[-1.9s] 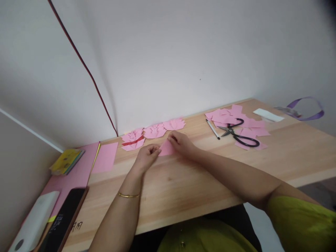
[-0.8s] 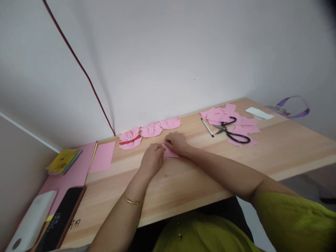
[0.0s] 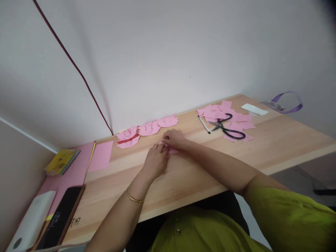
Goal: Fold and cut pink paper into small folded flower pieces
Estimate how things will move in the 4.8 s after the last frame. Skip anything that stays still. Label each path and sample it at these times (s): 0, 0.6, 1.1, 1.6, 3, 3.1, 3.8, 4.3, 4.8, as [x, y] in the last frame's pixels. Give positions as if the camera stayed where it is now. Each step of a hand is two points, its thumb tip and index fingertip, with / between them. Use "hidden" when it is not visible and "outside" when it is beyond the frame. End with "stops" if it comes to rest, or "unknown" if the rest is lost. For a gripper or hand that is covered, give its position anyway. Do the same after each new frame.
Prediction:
pink folded paper triangle: [170, 150] [168, 149] [164, 149] [162, 147] [169, 149] [166, 146] [166, 148] [165, 146] [163, 146]
left hand: [168, 155]/[170, 148] [178, 165]/[178, 152] [179, 169]/[172, 152] [174, 166]/[169, 155] [173, 158]/[168, 153] [175, 159]/[170, 151] [187, 168]/[180, 153] [159, 147]/[159, 147] [157, 145]/[156, 146]

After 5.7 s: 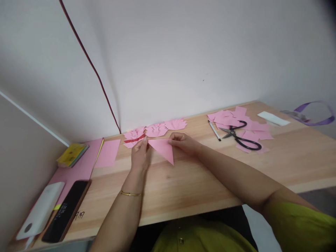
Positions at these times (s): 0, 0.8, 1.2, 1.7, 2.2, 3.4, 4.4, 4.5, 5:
left hand: [147, 139]/[151, 142] [160, 145]/[158, 149] [162, 147]/[162, 146] [157, 142]/[158, 145] [162, 146]/[162, 148] [166, 150]/[165, 151] [162, 147]/[161, 145] stops
right hand: [169, 142]/[172, 144] [168, 141]/[171, 143] [168, 144]/[168, 143] [169, 143]/[169, 145] [171, 143]/[169, 146] [166, 149]/[165, 147] [168, 141]/[170, 145] stops

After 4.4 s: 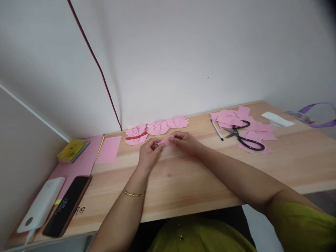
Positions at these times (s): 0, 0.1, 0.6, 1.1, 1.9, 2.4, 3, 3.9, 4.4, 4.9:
pink folded paper triangle: [165, 142] [165, 142] [166, 143] [168, 144] [168, 145] [169, 149] [169, 150] [153, 143] [172, 145] [163, 136]
left hand: [164, 145]/[163, 143] [163, 145]/[163, 143] [163, 145]/[163, 145] [165, 147]/[163, 148] [164, 146]/[161, 147] [167, 147]/[166, 150] [165, 146]/[165, 149] [149, 136]/[148, 141] [169, 148]/[165, 151] [162, 142]/[159, 145]
right hand: [171, 139]/[172, 143] [171, 140]/[172, 143] [170, 140]/[172, 143] [169, 144]/[170, 145] [171, 138]/[171, 142] [168, 144]/[170, 148] [167, 146]/[171, 149] [172, 137]/[175, 141] [171, 137]/[173, 140] [173, 133]/[168, 135]

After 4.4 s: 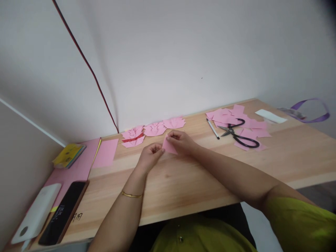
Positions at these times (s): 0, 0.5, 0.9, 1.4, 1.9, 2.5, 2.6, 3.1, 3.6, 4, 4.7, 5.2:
pink folded paper triangle: [169, 146] [159, 137] [161, 140] [161, 141] [161, 141] [161, 142] [161, 143] [162, 145] [165, 148] stops
left hand: [165, 149]/[162, 152] [159, 143]/[156, 146] [166, 148]/[164, 149] [163, 145]/[161, 146] [158, 143]/[154, 147] [153, 140]/[152, 146] [153, 141]/[151, 146] [154, 143]/[153, 144] [154, 147]/[156, 147] [165, 154]/[167, 154] [163, 152]/[167, 153] [167, 158]/[168, 159]
right hand: [167, 138]/[169, 141] [169, 135]/[164, 136] [164, 144]/[167, 146] [165, 144]/[165, 147] [164, 147]/[162, 147] [164, 144]/[167, 147] [166, 142]/[168, 143] [169, 139]/[171, 142] [171, 142]/[173, 143] [170, 140]/[173, 142] [171, 145]/[169, 146] [169, 150]/[170, 145]

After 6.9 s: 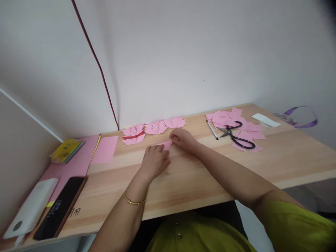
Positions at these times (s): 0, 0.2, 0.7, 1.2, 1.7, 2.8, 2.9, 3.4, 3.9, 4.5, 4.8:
left hand: [168, 161]/[169, 157] [167, 161]/[169, 154] [165, 157]/[166, 153] [167, 158]/[166, 152] [170, 158]/[164, 151] [174, 162]/[165, 150] [172, 161]/[164, 150] [167, 154]/[161, 146] [163, 148]/[162, 147] [159, 145]/[158, 145] [155, 144]/[157, 145]
right hand: [173, 138]/[172, 140] [171, 149]/[168, 151] [172, 151]/[168, 153] stops

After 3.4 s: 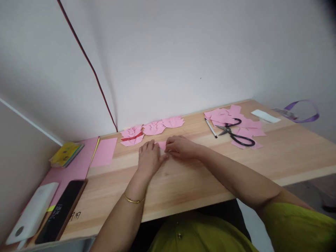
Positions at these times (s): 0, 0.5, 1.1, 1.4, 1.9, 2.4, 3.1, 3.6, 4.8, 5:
left hand: [166, 154]/[159, 146] [162, 149]/[161, 147] [157, 146]/[157, 146] [154, 144]/[156, 145] [151, 142]/[153, 145] [157, 146]/[161, 145] [166, 160]/[169, 153] [171, 164]/[169, 150] stops
right hand: [170, 153]/[167, 154] [171, 151]/[167, 154] [171, 152]/[166, 153] [171, 152]/[166, 154] [171, 152]/[166, 153] [173, 150]/[166, 153] [170, 146]/[168, 141] [171, 143]/[171, 138] [178, 134]/[177, 133] [174, 139]/[172, 139]

